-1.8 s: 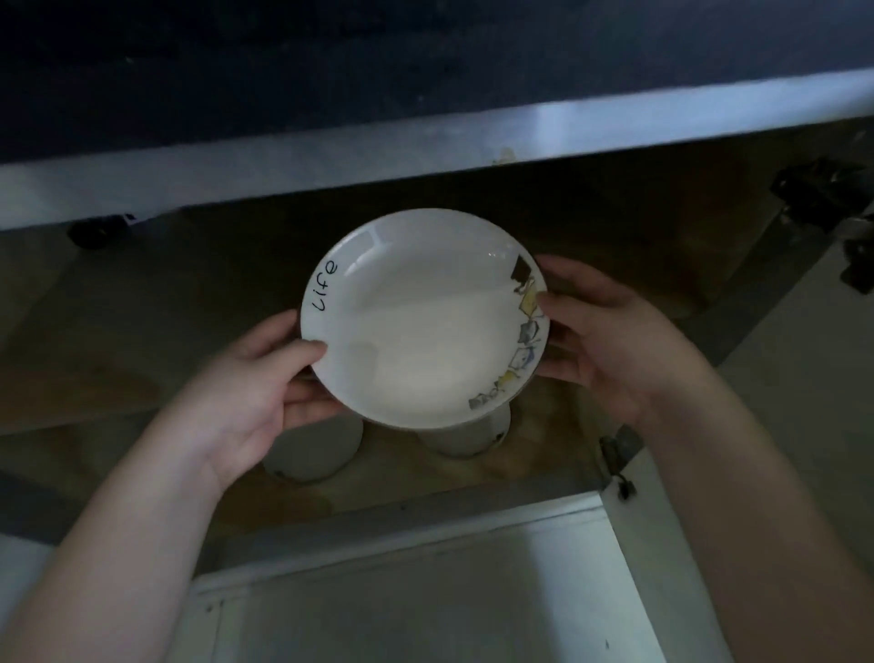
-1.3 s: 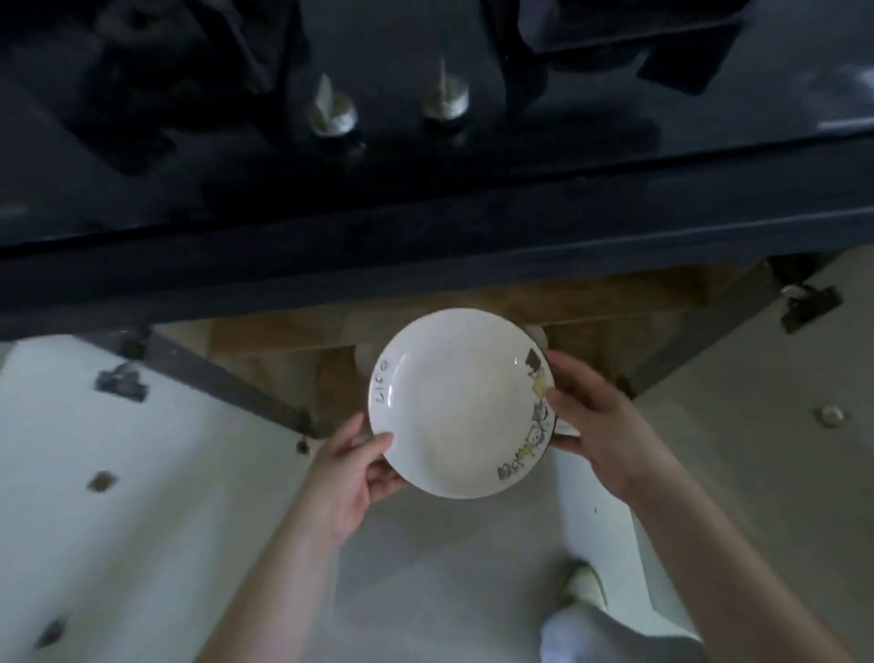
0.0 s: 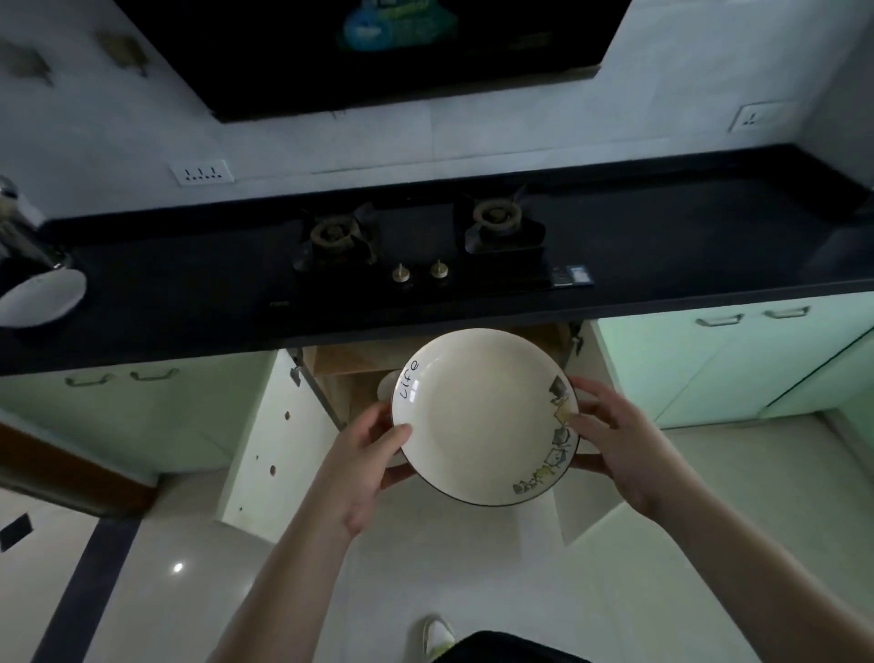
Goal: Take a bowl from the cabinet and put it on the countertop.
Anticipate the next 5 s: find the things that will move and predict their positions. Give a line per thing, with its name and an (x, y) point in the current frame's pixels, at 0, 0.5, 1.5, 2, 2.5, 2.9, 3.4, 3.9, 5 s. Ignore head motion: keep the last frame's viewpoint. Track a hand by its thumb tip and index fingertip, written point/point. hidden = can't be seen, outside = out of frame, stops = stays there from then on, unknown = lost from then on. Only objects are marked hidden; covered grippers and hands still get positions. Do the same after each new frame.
white bowl with cartoon print and 'Life' lettering: (485, 417) (530, 456) (54, 503) outside outside outside outside (30, 286) (152, 284)
left hand: (408, 425)/(414, 399) (438, 478)/(437, 448) outside outside outside outside outside outside (106, 285)/(122, 275)
right hand: (565, 413)/(557, 380) (633, 443)/(614, 403) (144, 446)/(124, 420) (56, 373)/(35, 357) outside outside (3, 297)/(17, 279) (50, 275)/(76, 263) (154, 281)/(185, 271)

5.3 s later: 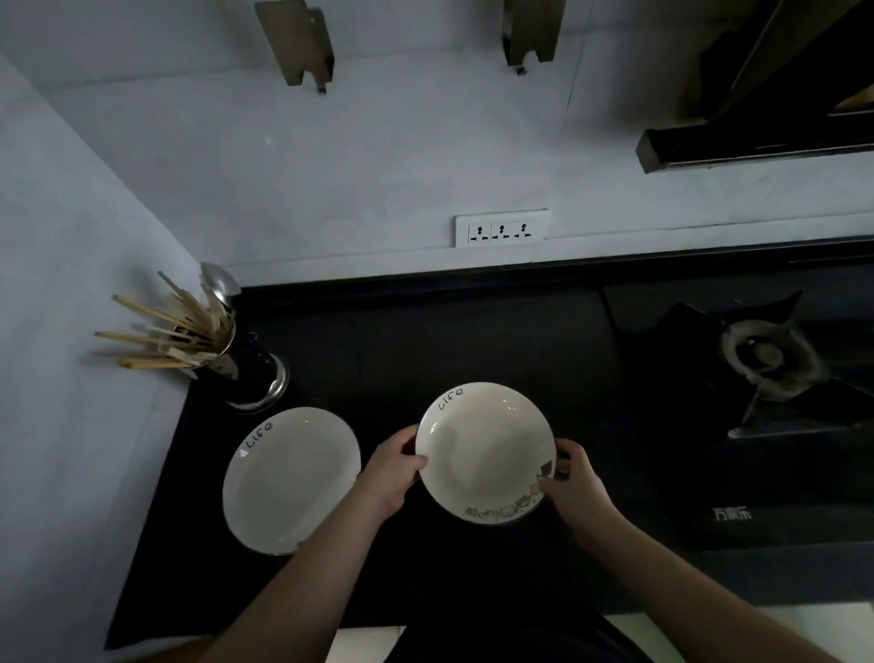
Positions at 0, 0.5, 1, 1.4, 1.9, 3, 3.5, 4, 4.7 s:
white bowl with cartoon print and 'Life' lettering: (486, 452) (491, 455) (490, 455) (496, 450) (502, 455) (508, 457) stops
left hand: (429, 465)/(424, 425) (433, 466)/(424, 423) (410, 436)/(418, 439) (420, 443)/(425, 445) (431, 449)/(431, 450) (362, 562)/(360, 498) outside/(457, 606) outside outside
right hand: (525, 481)/(554, 442) (529, 486)/(555, 446) (551, 452)/(559, 437) (563, 441)/(558, 430) (558, 449)/(564, 434) (473, 571)/(489, 492) outside outside unknown

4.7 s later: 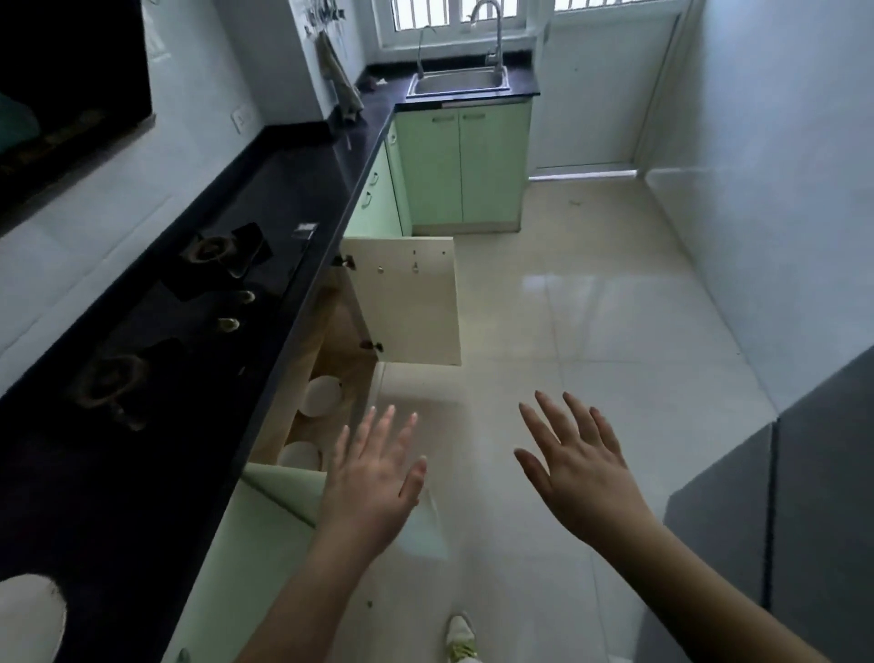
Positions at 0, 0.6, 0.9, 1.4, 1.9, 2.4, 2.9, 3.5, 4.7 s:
left hand: (420, 451)/(411, 416) (481, 332)/(477, 301) (528, 297)/(514, 267) (490, 244)/(470, 222) (400, 252)/(375, 243) (361, 266)/(334, 278) (372, 264)/(340, 288) (386, 313)/(355, 335) (344, 422)/(336, 438)
right hand: (519, 449)/(527, 409) (569, 351)/(577, 323) (598, 299)/(599, 281) (541, 233)/(529, 228) (445, 224)/(433, 219) (382, 233)/(364, 236) (367, 239)/(348, 262) (375, 270)/(348, 286) (339, 399)/(326, 407)

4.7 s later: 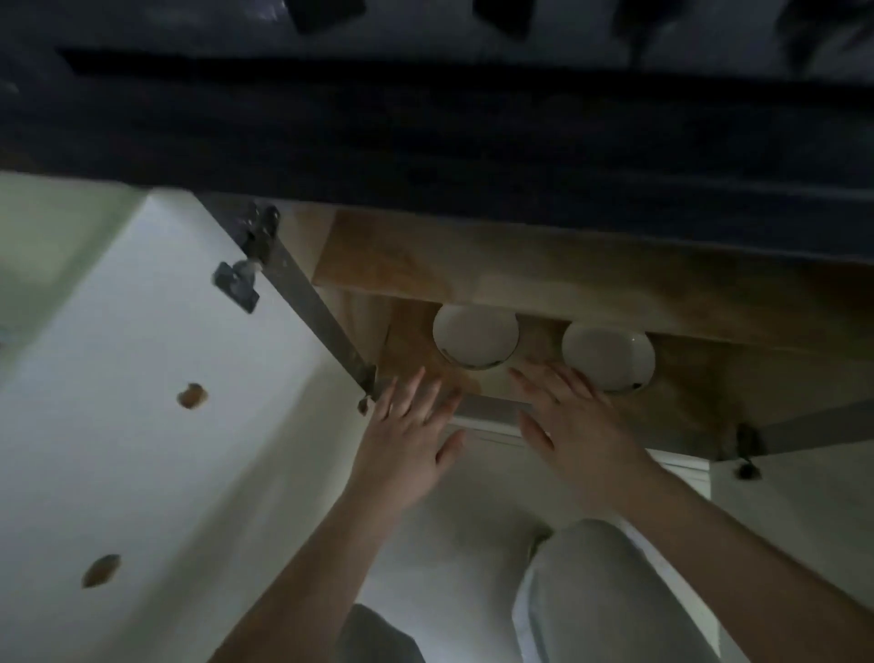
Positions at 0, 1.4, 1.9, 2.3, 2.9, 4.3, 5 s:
white bowl with cartoon print and 'Life' lettering: (475, 332) (475, 332) (475, 342) (475, 346) (478, 361) (435, 513) hidden
left hand: (465, 428)/(451, 407) (454, 374)/(453, 343) (454, 376)/(450, 366) (433, 340)/(438, 347) (411, 343)/(438, 352) (314, 490)/(360, 494) unknown
right hand: (518, 413)/(515, 379) (508, 351)/(509, 324) (507, 367)/(504, 359) (515, 353)/(522, 332) (513, 348)/(508, 347) (534, 486)/(511, 482) unknown

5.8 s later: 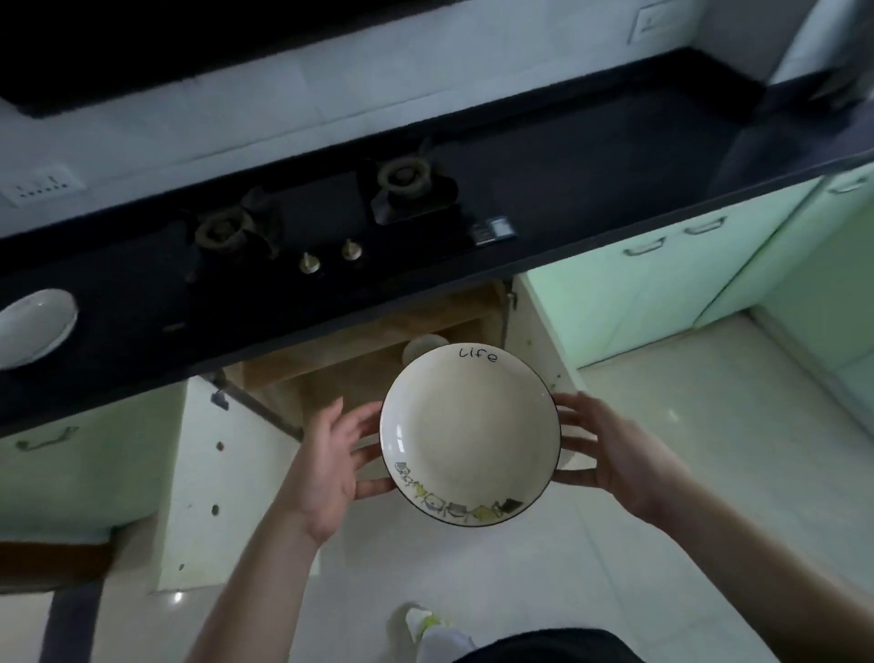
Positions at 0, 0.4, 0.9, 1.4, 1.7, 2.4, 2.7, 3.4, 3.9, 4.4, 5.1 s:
white bowl with cartoon print and 'Life' lettering: (470, 433) (716, 407) (764, 322) (858, 236) (871, 186) (658, 152) (619, 148) (565, 151) (564, 156) stops
left hand: (340, 399)/(390, 403) (568, 358)/(607, 363) (643, 267)/(668, 282) (757, 189)/(772, 206) (778, 153)/(789, 165) (591, 144)/(608, 143) (554, 138)/(569, 140) (512, 148)/(519, 159) (512, 152)/(521, 161) (511, 153)/(519, 162) (513, 155)/(509, 168)
right hand: (572, 396)/(541, 399) (871, 382)/(814, 379) outside/(852, 305) outside outside (699, 121)/(684, 136) (664, 118)/(651, 135) (601, 121)/(591, 134) (599, 127)/(588, 141) (599, 127)/(586, 142) (604, 118)/(593, 139)

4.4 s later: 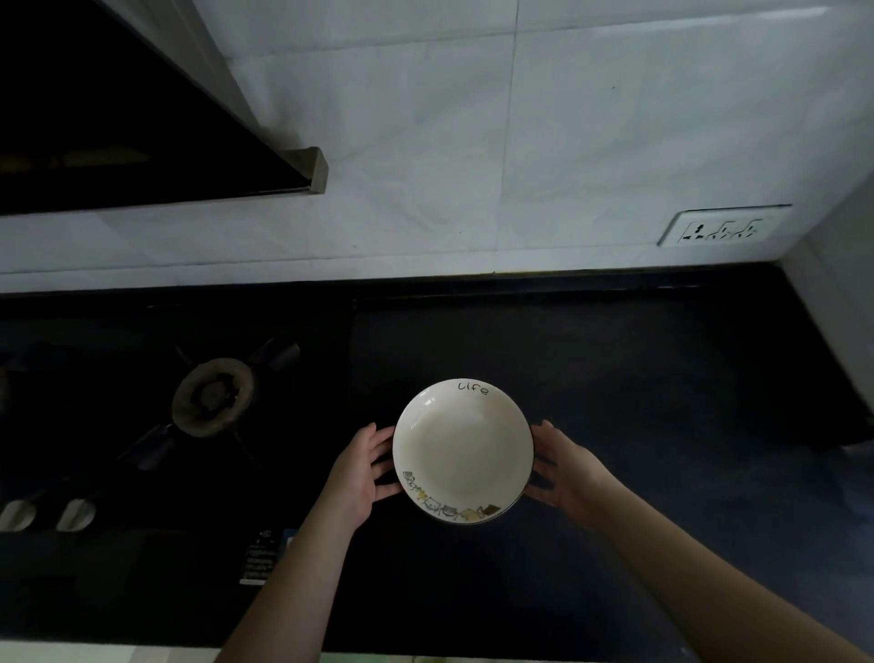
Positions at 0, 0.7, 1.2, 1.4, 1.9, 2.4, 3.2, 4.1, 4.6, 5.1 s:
left hand: (376, 424)/(398, 427) (367, 440)/(372, 438) (364, 553)/(354, 506) (369, 623)/(366, 556) outside outside unknown
right hand: (539, 426)/(517, 433) (543, 426)/(529, 434) (484, 544)/(485, 515) (479, 610)/(488, 557) outside outside unknown

